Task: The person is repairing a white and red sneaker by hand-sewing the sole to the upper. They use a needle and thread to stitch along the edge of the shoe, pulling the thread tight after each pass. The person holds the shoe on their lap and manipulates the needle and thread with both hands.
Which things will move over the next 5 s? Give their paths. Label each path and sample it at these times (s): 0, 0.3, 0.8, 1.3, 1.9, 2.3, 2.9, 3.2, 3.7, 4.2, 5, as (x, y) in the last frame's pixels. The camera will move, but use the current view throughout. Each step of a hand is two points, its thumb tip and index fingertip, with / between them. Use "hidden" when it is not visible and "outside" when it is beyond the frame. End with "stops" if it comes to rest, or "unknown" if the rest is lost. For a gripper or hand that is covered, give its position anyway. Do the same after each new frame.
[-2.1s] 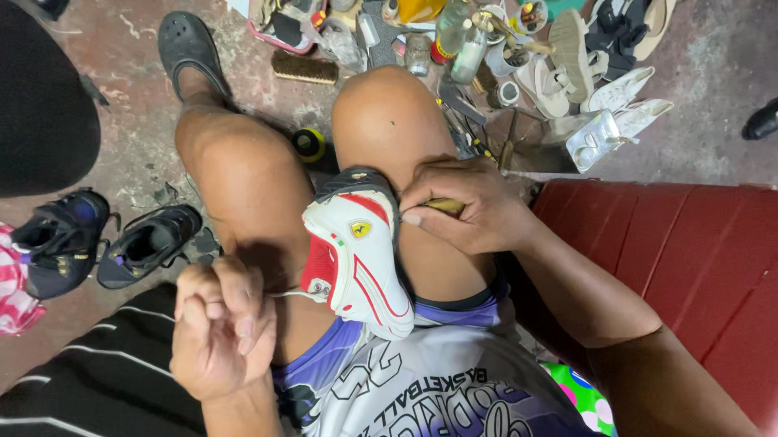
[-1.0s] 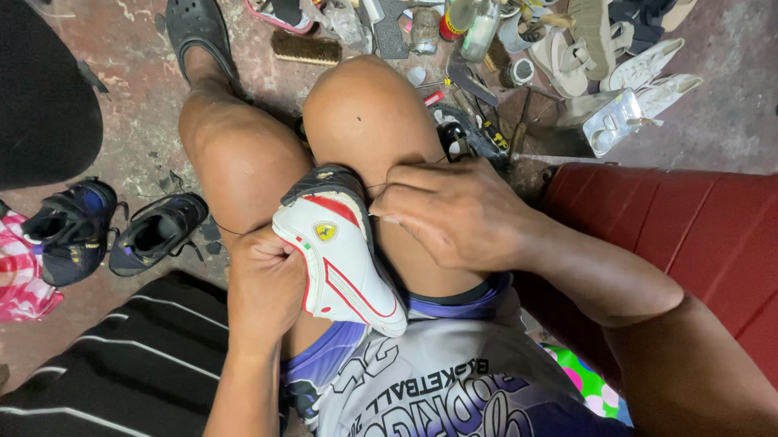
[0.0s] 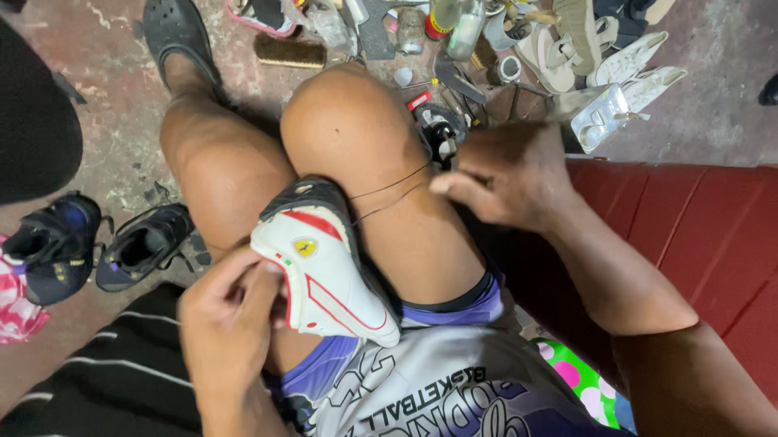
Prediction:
white and red sneaker: (323, 262) (321, 211) stops
wooden-handled stitching awl: (440, 177) (450, 214) hidden hidden (437, 221) (382, 248) (426, 240) (509, 216) (586, 220) (461, 146) (419, 212)
black thread: (387, 194) (391, 180) (397, 173) (400, 169) (384, 174) (390, 170) (422, 158) (399, 255) (444, 237) (401, 208) (396, 173)
left hand: (266, 262)/(273, 251) (357, 258)/(332, 239) (388, 232)/(380, 215) (401, 231)/(392, 214) (328, 235)/(311, 227) (225, 263)/(216, 228) (376, 258)/(335, 181) (368, 263)/(315, 201) (404, 261)/(364, 181) (399, 273)/(310, 196) (405, 264)/(309, 173)
right hand: (426, 190)/(486, 180) (413, 230)/(472, 210) (408, 215)/(467, 199) (414, 228)/(473, 211) (390, 258)/(379, 210) (365, 245)/(361, 227) (376, 261)/(376, 236) (442, 252)/(438, 239) (497, 252)/(497, 217) (425, 133)/(437, 118) (552, 31)/(562, 35)

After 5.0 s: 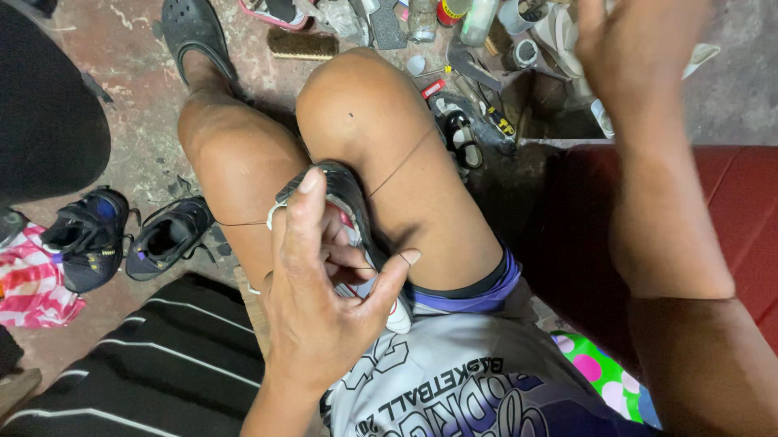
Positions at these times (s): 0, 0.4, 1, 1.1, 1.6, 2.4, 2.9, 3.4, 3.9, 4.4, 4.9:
white and red sneaker: (346, 237) (346, 237) (315, 266) (316, 264) (322, 263) (332, 253) (334, 259) (337, 261) (333, 272) (328, 270) (326, 262)
wooden-handled stitching awl: (423, 206) (404, 237) (392, 217) (394, 216) (399, 219) (380, 210) (370, 216) (384, 209) (496, 230) (337, 256) (341, 236)
black thread: (399, 166) (406, 159) (424, 156) (284, 257) (230, 219) (269, 261) (440, 157) (243, 237) (416, 180) (427, 172) (438, 161)
left hand: (408, 260)/(304, 172) (376, 258)/(306, 194) (275, 262)/(265, 307) (233, 280)/(228, 319) (284, 259)/(235, 232) (217, 277)/(243, 275) (297, 252)/(287, 284) (337, 251)/(332, 223) (256, 261)/(291, 214) (274, 261)/(303, 216) (302, 250)/(312, 216)
right hand: (567, 7)/(579, 10) (425, 220)/(401, 190) (342, 263)/(329, 182) (342, 263)/(330, 184) (363, 275)/(354, 161) (347, 279)/(339, 176) (326, 260)/(320, 184) (350, 247)/(332, 167) (446, 205)/(428, 192) (378, 257)/(341, 244) (392, 239)/(348, 226)

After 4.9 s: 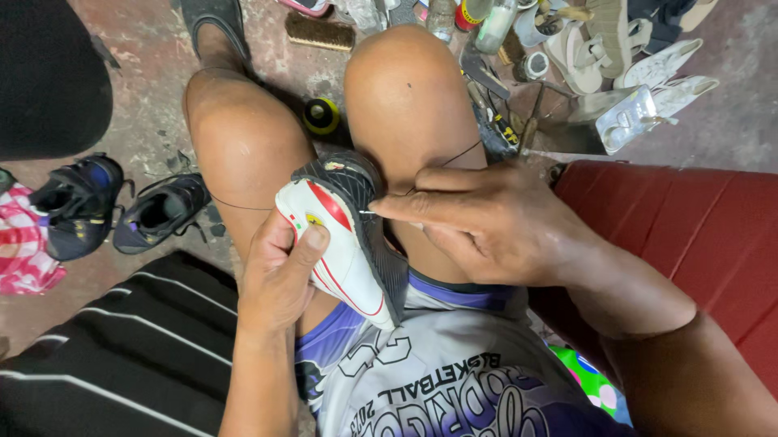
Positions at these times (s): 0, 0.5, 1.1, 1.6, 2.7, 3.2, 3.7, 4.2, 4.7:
white and red sneaker: (348, 240) (347, 233) (346, 237) (340, 242) (365, 242) (361, 240) (358, 240) (354, 243) (364, 240)
wooden-handled stitching awl: (371, 212) (368, 201) (403, 194) (431, 188) (457, 203) (413, 209) (428, 198) (441, 188) (483, 194)
black thread: (459, 155) (225, 196) (230, 200) (155, 153) (237, 228) (247, 215) (247, 218) (418, 197) (428, 191)
left hand: (318, 230)/(328, 198) (346, 228)/(349, 204) (351, 224)/(356, 203) (217, 254)/(232, 256) (328, 229)/(344, 214) (341, 228)/(356, 221) (331, 234)/(349, 230) (328, 234)/(343, 225) (323, 240)/(294, 217)
right hand: (419, 220)/(381, 202) (411, 204)/(371, 192) (374, 201)/(386, 195) (401, 205)/(402, 193) (422, 213)/(415, 203) (420, 214)/(415, 201) (405, 231)/(414, 200) (410, 216)/(467, 179) (444, 210)/(495, 190)

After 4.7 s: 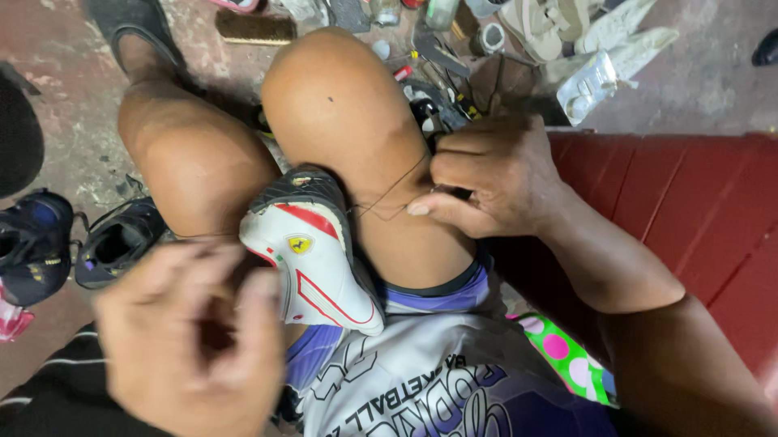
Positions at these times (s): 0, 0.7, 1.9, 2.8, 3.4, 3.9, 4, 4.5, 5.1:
wooden-handled stitching awl: (447, 192) (436, 209) hidden (385, 208) (382, 217) (393, 213) (408, 211) hidden hidden
black thread: (389, 194) (372, 210) (401, 168) (363, 206) (256, 260) (369, 188) (375, 183) (432, 152) (208, 241)
left hand: (276, 266)/(239, 247) (345, 228)/(333, 209) (403, 232)/(334, 120) (198, 276)/(215, 271) (173, 281)/(168, 310) (275, 253)/(244, 243) (280, 252)/(259, 255) (261, 240)/(257, 267) (274, 253)/(275, 249)
right hand: (408, 213)/(459, 186) (394, 231)/(399, 202) (441, 193)/(424, 166) (328, 261)/(318, 184) (326, 265)/(317, 193) (349, 276)/(347, 146) (378, 283)/(373, 132) (312, 264)/(312, 168) (323, 283)/(295, 180)

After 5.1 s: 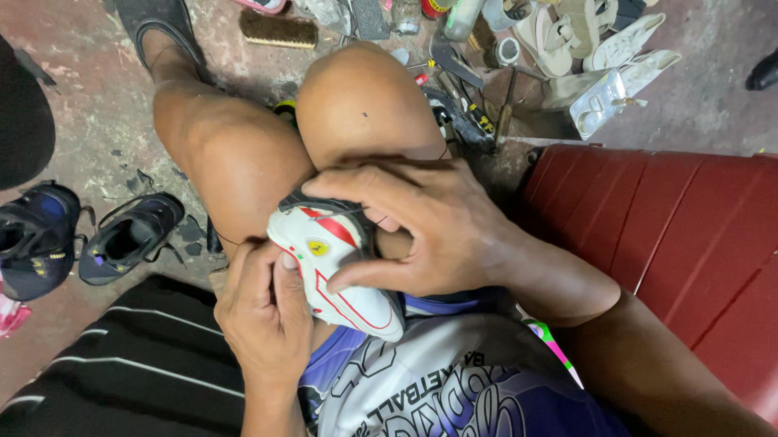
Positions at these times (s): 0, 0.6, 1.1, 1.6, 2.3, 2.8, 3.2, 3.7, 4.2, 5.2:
white and red sneaker: (332, 261) (335, 261) (306, 262) (256, 232) (190, 171) (200, 175) (209, 185) (250, 209) (320, 287) (330, 280)
wooden-handled stitching awl: hidden hidden (461, 183) (564, 170) (370, 212) (375, 208) (383, 213) (426, 197) (437, 300) (366, 282)
black thread: (225, 238) (230, 242) (381, 209) (439, 160) hidden hidden hidden hidden hidden hidden
left hand: (289, 252)/(289, 248) (290, 254)/(277, 288) (257, 254)/(270, 198) (52, 179)/(152, 113) (15, 112)/(69, 43) (9, 115)/(87, 53) (22, 118)/(95, 55) (66, 138)/(124, 83) (225, 233)/(279, 181) (265, 221)/(301, 185)
right hand: (340, 284)/(320, 182) (323, 253)/(327, 192) (419, 199)/(409, 168) (530, 164)/(521, 156) (326, 242)/(315, 185) (333, 241)/(328, 184) (345, 250)/(335, 187) (415, 159)/(391, 164) (398, 281)/(365, 270) (334, 278)/(331, 270)

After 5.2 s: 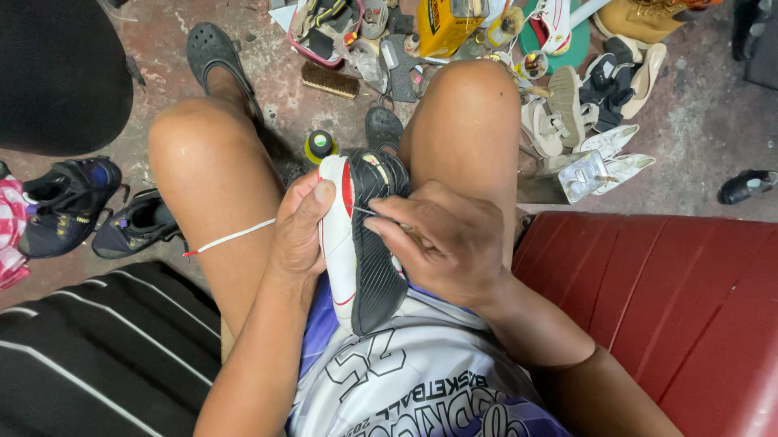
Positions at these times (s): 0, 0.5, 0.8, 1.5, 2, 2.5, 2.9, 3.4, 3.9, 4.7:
white and red sneaker: (362, 240) (358, 230) (359, 233) (364, 221) (388, 220) (394, 217) (394, 213) (392, 214) (385, 241) (388, 235)
wooden-handled stitching awl: (401, 226) (423, 213) (403, 220) (404, 203) (443, 218) (441, 217) (436, 213) (463, 217) (487, 220) (486, 222)
black thread: hidden hidden hidden hidden hidden hidden hidden hidden (257, 227) (243, 209)
left hand: (322, 184)/(352, 171) (319, 181)/(349, 175) (316, 191)/(353, 174) (341, 192)/(356, 191) (396, 218)/(397, 203) (407, 227)/(404, 206) (408, 230)/(406, 198) (405, 225)/(401, 200) (119, 236)/(128, 244) (302, 233)/(325, 239)
right hand: (374, 224)/(380, 203) (395, 209)/(399, 199) (410, 224)/(392, 201) (432, 223)/(413, 197) (470, 232)/(453, 210) (468, 225)/(449, 211) (454, 222)/(445, 205) (442, 225)/(441, 211) (463, 231)/(461, 221) (461, 233)/(451, 226)

